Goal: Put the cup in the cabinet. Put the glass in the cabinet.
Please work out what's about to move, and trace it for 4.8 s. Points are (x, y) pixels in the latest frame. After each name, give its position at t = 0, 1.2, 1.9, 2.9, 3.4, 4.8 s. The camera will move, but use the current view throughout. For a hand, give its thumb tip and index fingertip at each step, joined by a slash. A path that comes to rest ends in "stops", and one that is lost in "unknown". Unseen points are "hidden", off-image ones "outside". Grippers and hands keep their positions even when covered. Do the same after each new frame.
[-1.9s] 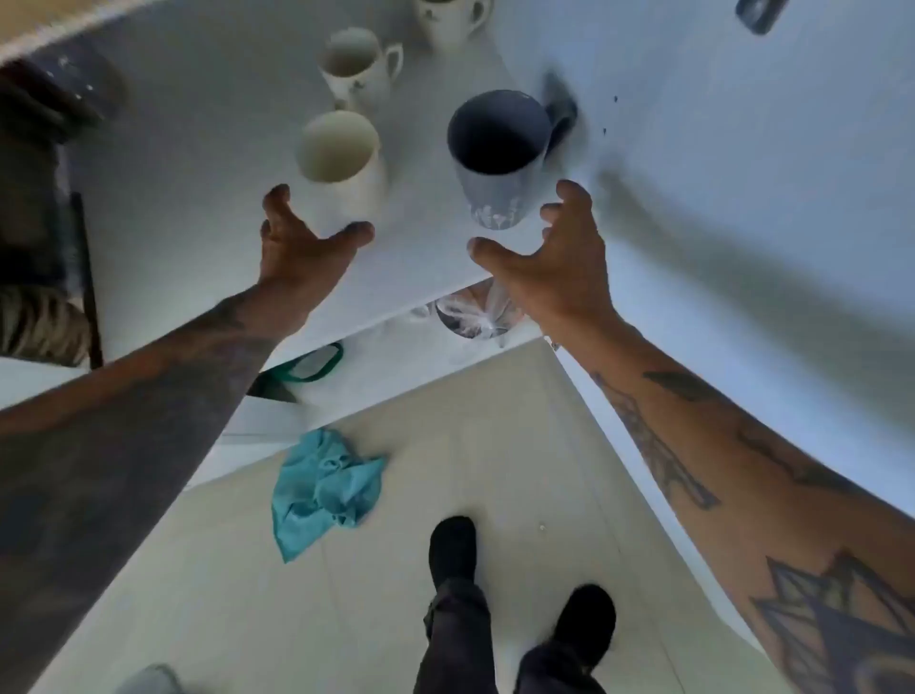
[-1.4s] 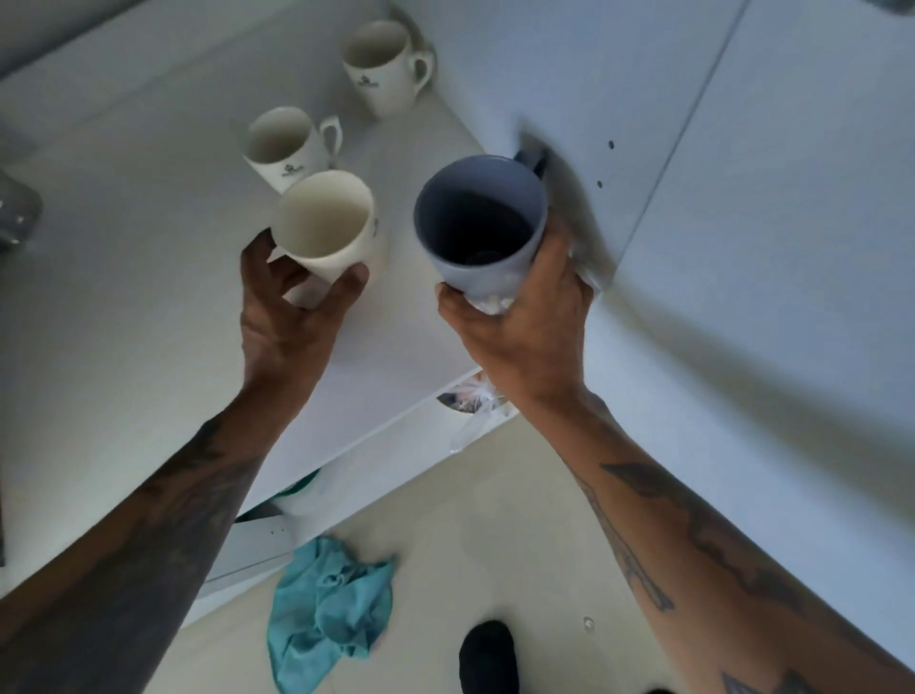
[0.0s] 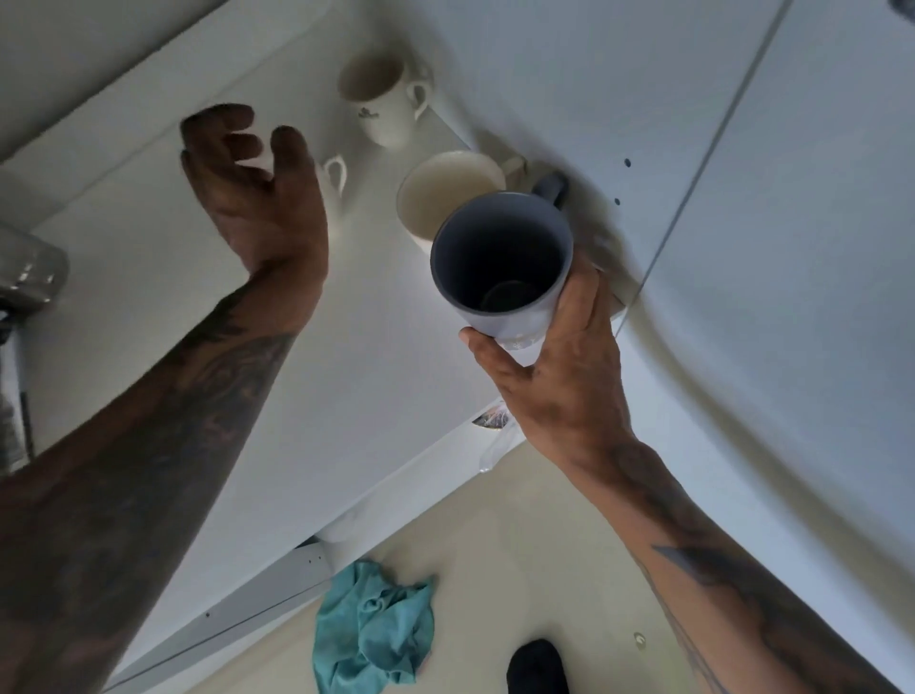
left hand: (290, 143)/(265, 139) (366, 113)/(367, 93) (338, 186)/(337, 185) unknown

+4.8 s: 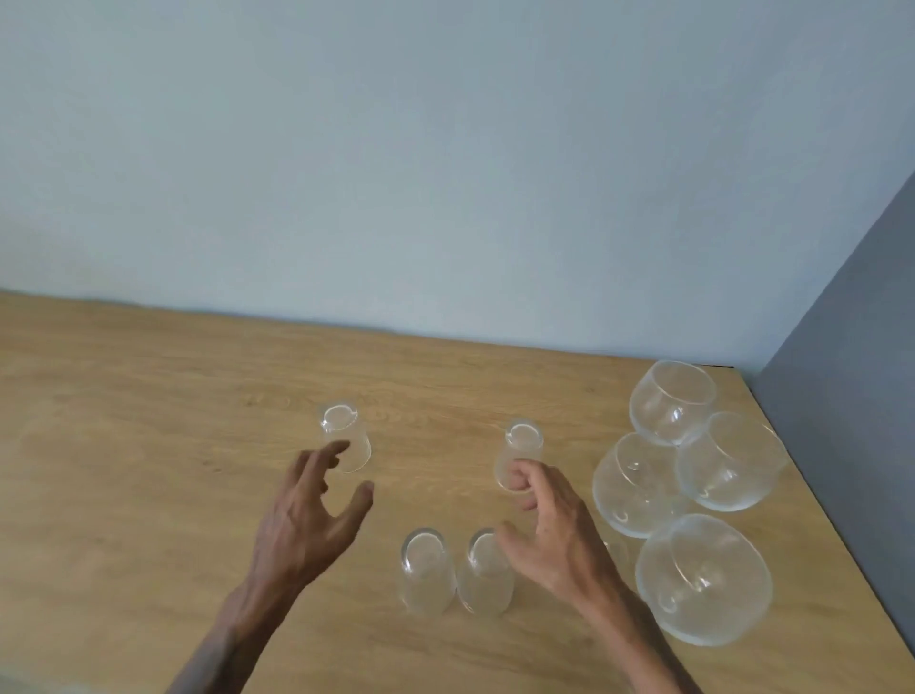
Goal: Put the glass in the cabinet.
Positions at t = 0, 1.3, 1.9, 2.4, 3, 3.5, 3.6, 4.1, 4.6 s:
clear wine glass: (639, 486) (639, 486) (614, 490) (592, 543) stops
clear wine glass: (702, 580) (702, 580) (700, 570) (692, 550) stops
clear wine glass: (672, 403) (672, 403) (672, 403) (672, 403) (662, 401) (578, 437) (578, 440) (582, 447) (587, 439)
clear wine glass: (729, 461) (729, 461) (729, 461) (729, 461) (727, 458) (665, 451) stops
left hand: (375, 490)/(353, 440) (444, 466)/(454, 429) (635, 536)/(626, 433) (630, 587)/(579, 450) (679, 427)/(665, 355) (581, 447)/(592, 391) (584, 448)/(596, 396) (573, 447)/(577, 389) (405, 483)/(410, 454)
right hand: (495, 524)/(504, 464) (490, 486)/(509, 441) (676, 619)/(749, 529) (693, 609)/(749, 496) (714, 470)/(746, 410) (667, 473)/(658, 400) (668, 473)/(656, 401) (666, 470)/(666, 391) (450, 431)/(459, 393)

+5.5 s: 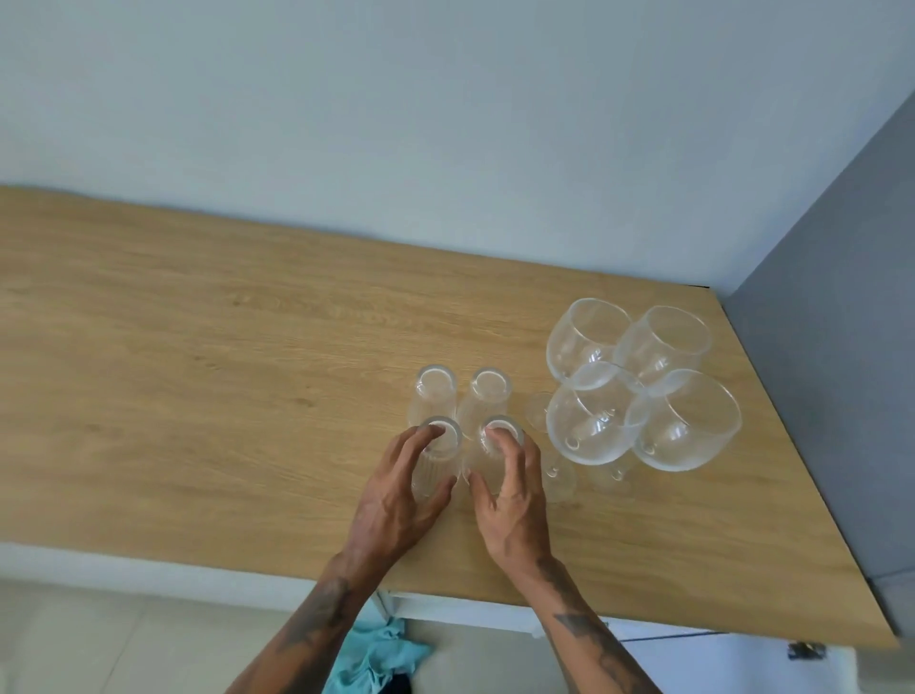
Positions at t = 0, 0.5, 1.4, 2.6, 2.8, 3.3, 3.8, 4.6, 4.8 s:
small ribbed glass tumbler: (436, 455) (496, 645) (454, 538) hidden hidden hidden hidden (459, 500) (459, 500)
small ribbed glass tumbler: (496, 455) (584, 610) (498, 522) hidden hidden hidden hidden (495, 504) (495, 504)
small ribbed glass tumbler: (433, 392) (433, 392) (433, 392) (433, 392) (433, 392) (430, 407) (424, 663) (457, 565) (461, 548)
small ribbed glass tumbler: (486, 395) (486, 395) (486, 395) (486, 395) (486, 395) (481, 409) (510, 635) (496, 556) (493, 544)
left hand: (452, 484)/(438, 428) (516, 669)/(483, 601) (466, 555)/(448, 523) (400, 572)/(395, 556) (433, 436)/(418, 394) (451, 428)/(436, 388) (456, 690)/(419, 663) (470, 581)/(455, 554) (471, 558)/(456, 530)
right hand: (472, 470)/(489, 426) (559, 649)/(617, 588) (487, 543)/(506, 514) (437, 591)/(460, 537) (459, 443)/(488, 405) (465, 423)/(489, 397) (496, 673)/(544, 636) (488, 571)/(508, 550) (483, 557)/(503, 537)

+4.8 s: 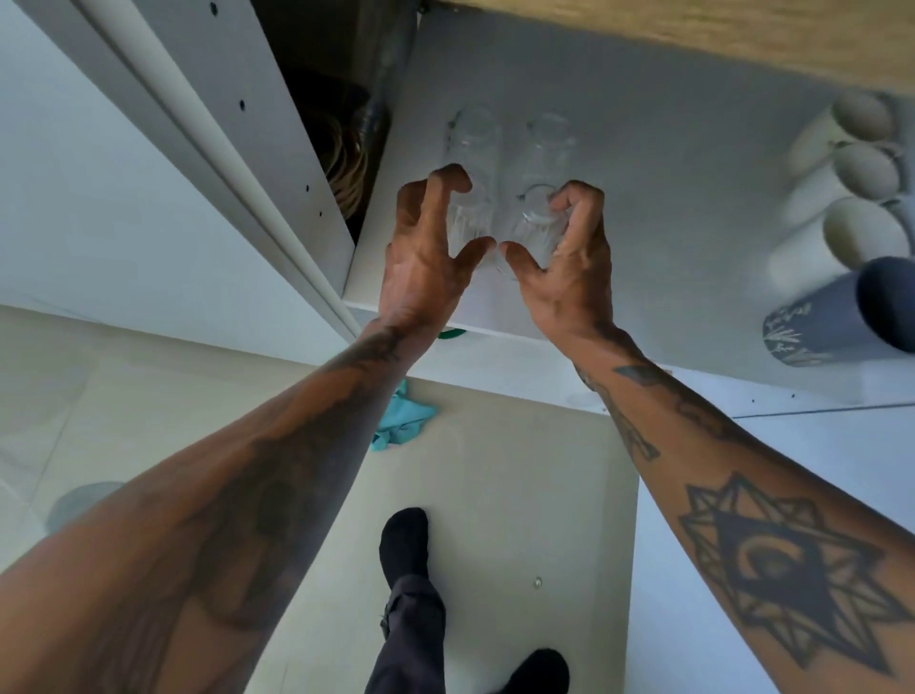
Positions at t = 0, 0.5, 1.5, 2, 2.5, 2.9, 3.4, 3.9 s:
small ribbed glass tumbler: (469, 222) (489, 221) stops
small ribbed glass tumbler: (533, 229) (583, 230) stops
clear wine glass: hidden hidden hidden hidden (775, 398) (673, 162) (660, 95) hidden
clear wine glass: hidden hidden hidden hidden outside (881, 209) (811, 129) hidden
left hand: (487, 245)/(462, 188) (464, 326)/(429, 249) unknown
right hand: (511, 246)/(556, 211) (570, 326)/(641, 245) unknown

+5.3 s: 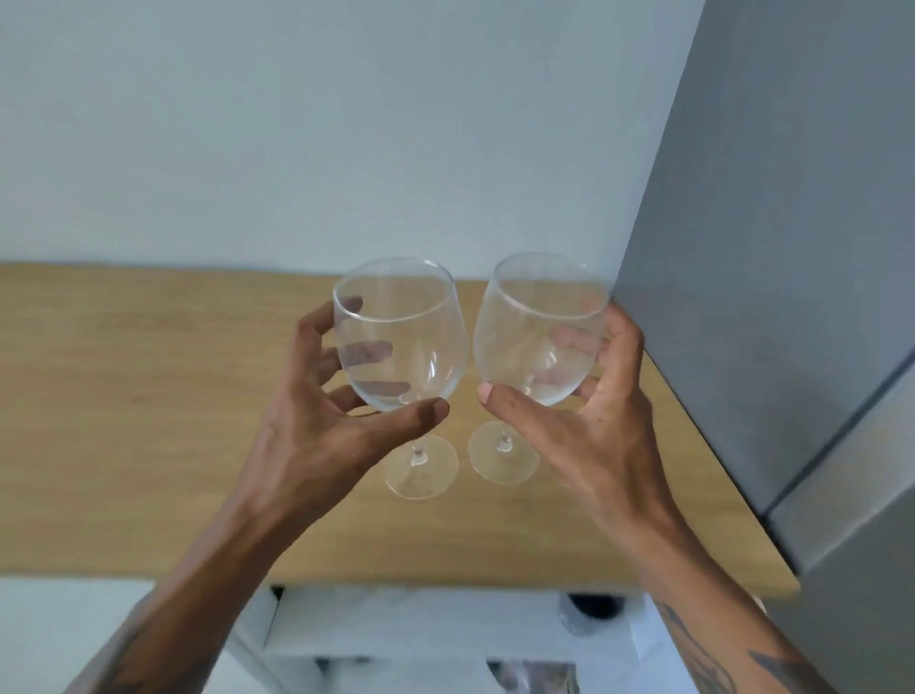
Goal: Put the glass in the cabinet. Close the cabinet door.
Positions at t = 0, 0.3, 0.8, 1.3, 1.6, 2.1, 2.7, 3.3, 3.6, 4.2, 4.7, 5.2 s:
clear wine glass: (402, 336) (401, 609) (455, 676) (451, 561) (453, 547) (449, 578) (449, 578) (449, 578) (449, 578) hidden hidden hidden
clear wine glass: (540, 331) (651, 553) (557, 664) (524, 553) (522, 546) (516, 581) (516, 581) (516, 581) (516, 581) hidden hidden hidden
white cabinet door: (679, 658) (679, 658) (679, 658) (679, 658) (679, 658) (679, 658) outside outside outside outside outside (420, 688)
left hand: (446, 418)/(365, 298) outside/(358, 559) outside/(421, 649) (476, 601)/(422, 552) (476, 584)/(425, 539) outside outside outside outside outside outside/(321, 653) (290, 646)/(310, 584)
right hand: (483, 393)/(582, 301) (582, 675)/(691, 522) outside/(577, 641) (496, 589)/(547, 544) (496, 579)/(546, 540) (534, 649)/(568, 595) outside outside outside outside/(439, 650) (471, 581)/(496, 506) (478, 559)/(505, 501)

